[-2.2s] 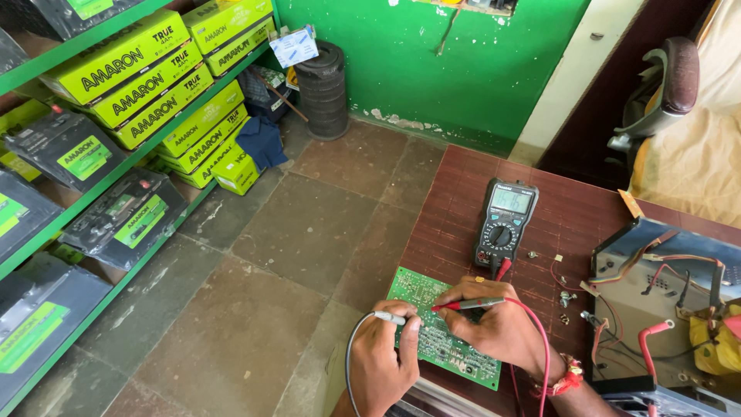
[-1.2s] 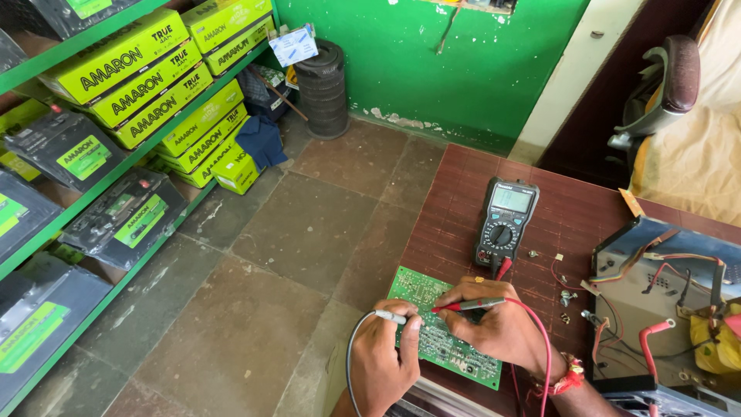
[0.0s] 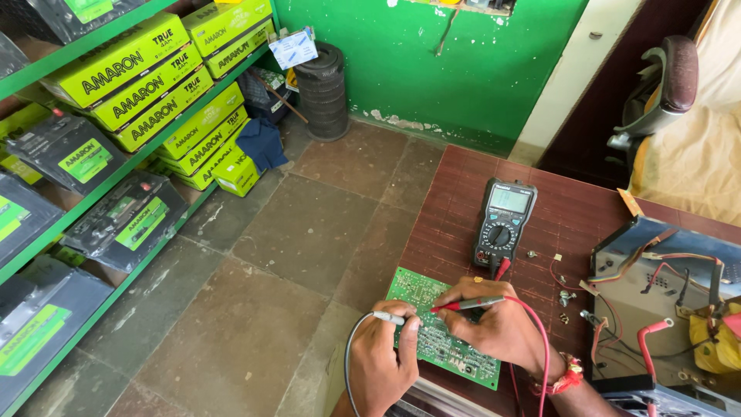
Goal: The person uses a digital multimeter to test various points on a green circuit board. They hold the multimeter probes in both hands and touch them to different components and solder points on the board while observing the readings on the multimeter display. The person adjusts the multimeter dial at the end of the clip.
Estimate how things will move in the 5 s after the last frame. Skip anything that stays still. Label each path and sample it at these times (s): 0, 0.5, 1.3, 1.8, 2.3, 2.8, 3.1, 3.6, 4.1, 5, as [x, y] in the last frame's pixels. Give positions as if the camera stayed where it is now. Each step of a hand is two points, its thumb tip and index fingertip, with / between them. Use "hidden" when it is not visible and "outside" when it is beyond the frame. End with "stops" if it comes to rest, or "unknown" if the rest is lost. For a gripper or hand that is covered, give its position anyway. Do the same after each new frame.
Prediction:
grey multimeter probe with black lead: [390, 317] [391, 317] [390, 317] [374, 308] [378, 273] [382, 274] [384, 274] stops
left hand: [414, 318]/[409, 313] [415, 320]/[409, 314] [414, 318]/[409, 313] [405, 309]/[405, 306] [402, 276]/[395, 274] [406, 278]/[400, 274] stops
right hand: [446, 317]/[439, 306] [446, 318]/[439, 307] [446, 319]/[439, 307] [446, 320]/[439, 307] [444, 320]/[439, 307] [444, 320]/[438, 307] [443, 319]/[437, 307] [444, 320]/[438, 307] [444, 307]/[438, 294] [440, 302]/[437, 282]

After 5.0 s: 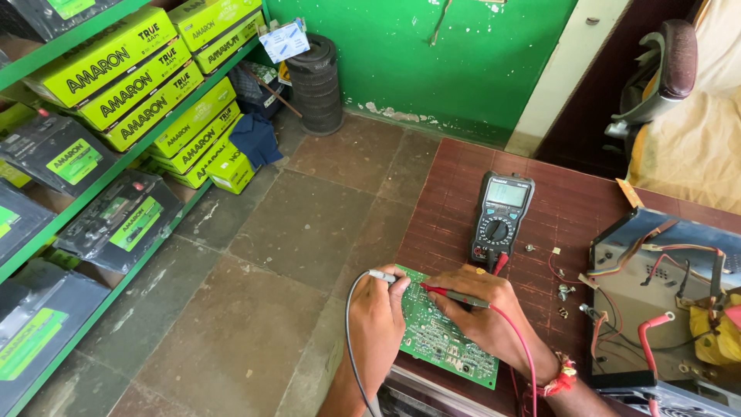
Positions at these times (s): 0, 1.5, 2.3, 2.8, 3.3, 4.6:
red and grey multimeter probe with red lead: [456, 295] [458, 293] [475, 299] stops
right hand: [435, 300]/[431, 280] [438, 296]/[433, 277] [450, 308]/[445, 300] [453, 313]/[448, 306] stops

